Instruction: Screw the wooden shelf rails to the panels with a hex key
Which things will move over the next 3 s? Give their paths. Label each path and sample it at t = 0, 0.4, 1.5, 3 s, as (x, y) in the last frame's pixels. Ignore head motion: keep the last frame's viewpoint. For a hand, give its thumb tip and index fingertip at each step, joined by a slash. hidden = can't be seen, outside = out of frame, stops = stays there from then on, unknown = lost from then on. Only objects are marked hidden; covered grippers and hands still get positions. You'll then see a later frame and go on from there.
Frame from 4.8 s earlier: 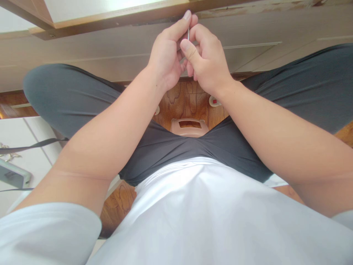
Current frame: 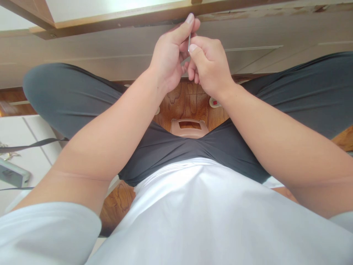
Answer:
small metal hex key: (189, 42) (189, 33) (186, 46) (185, 38)
right hand: (184, 42)/(193, 66) (183, 35)/(190, 63) (178, 54)/(181, 71) (181, 49)/(185, 67)

